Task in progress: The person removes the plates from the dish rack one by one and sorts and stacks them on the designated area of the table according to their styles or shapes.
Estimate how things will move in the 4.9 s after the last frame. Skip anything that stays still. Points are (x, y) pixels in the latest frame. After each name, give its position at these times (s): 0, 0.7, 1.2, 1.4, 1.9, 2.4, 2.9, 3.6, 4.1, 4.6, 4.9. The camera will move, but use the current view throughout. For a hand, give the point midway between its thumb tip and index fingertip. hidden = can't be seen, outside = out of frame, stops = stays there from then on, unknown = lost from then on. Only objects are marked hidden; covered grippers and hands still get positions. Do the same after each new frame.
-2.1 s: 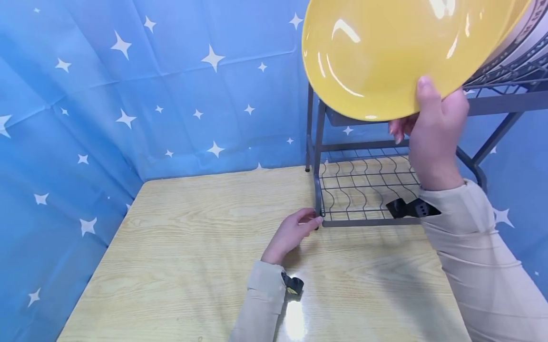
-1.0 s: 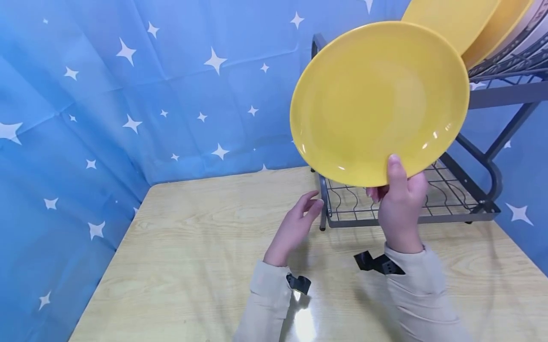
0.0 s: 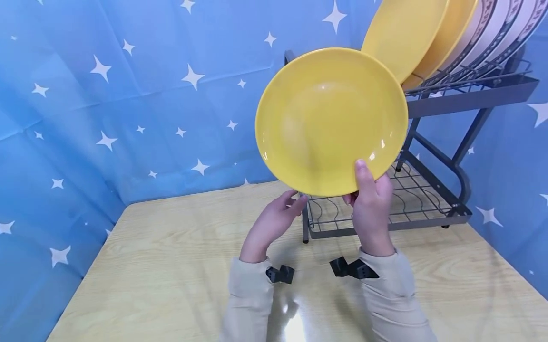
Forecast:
yellow plate: (331, 122) (325, 121) (320, 125) (317, 127) (308, 133) (291, 143) (274, 160) (274, 168) (271, 173) (261, 174) (244, 171)
left hand: (312, 189) (306, 199) (264, 186) (249, 182) (257, 176) (252, 180) (234, 174) (232, 174) (230, 179) (216, 178) (200, 176)
right hand: (363, 162) (357, 159) (356, 161) (352, 162) (347, 165) (336, 169) (327, 168) (328, 166) (329, 163) (324, 161) (323, 160)

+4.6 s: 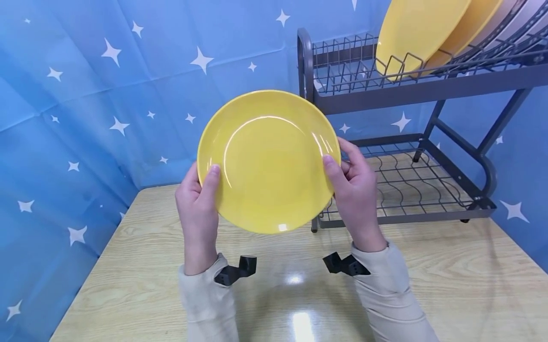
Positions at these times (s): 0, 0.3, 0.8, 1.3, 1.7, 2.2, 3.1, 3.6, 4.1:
yellow plate: (269, 161) (251, 158) (236, 160) (219, 158) (206, 158) (197, 155) (197, 169) (208, 182) (210, 193)
left hand: (223, 164) (207, 162) (191, 164) (181, 168) (171, 171) (167, 172) (172, 182) (186, 193) (191, 204)
right hand: (336, 148) (335, 147) (348, 141) (378, 133) (383, 130) (403, 99) (422, 27) (426, 9) outside

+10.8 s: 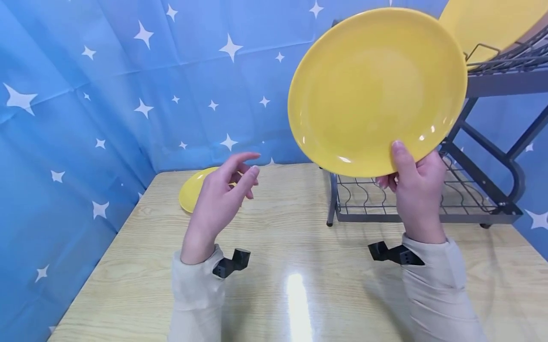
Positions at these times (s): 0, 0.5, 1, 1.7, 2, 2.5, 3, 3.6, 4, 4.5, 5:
yellow plate: (377, 92) (339, 114) (321, 130) (308, 160) (308, 160) (308, 162) (304, 162) (275, 152) (263, 150) (252, 150) hidden
left hand: (267, 163) (272, 159) (270, 163) (264, 162) (265, 162) (267, 166) (262, 163) (237, 156) (226, 155) (220, 158) unknown
right hand: (403, 142) (378, 154) (366, 159) (371, 148) (373, 148) (374, 144) (370, 145) (379, 141) (391, 138) (422, 127) unknown

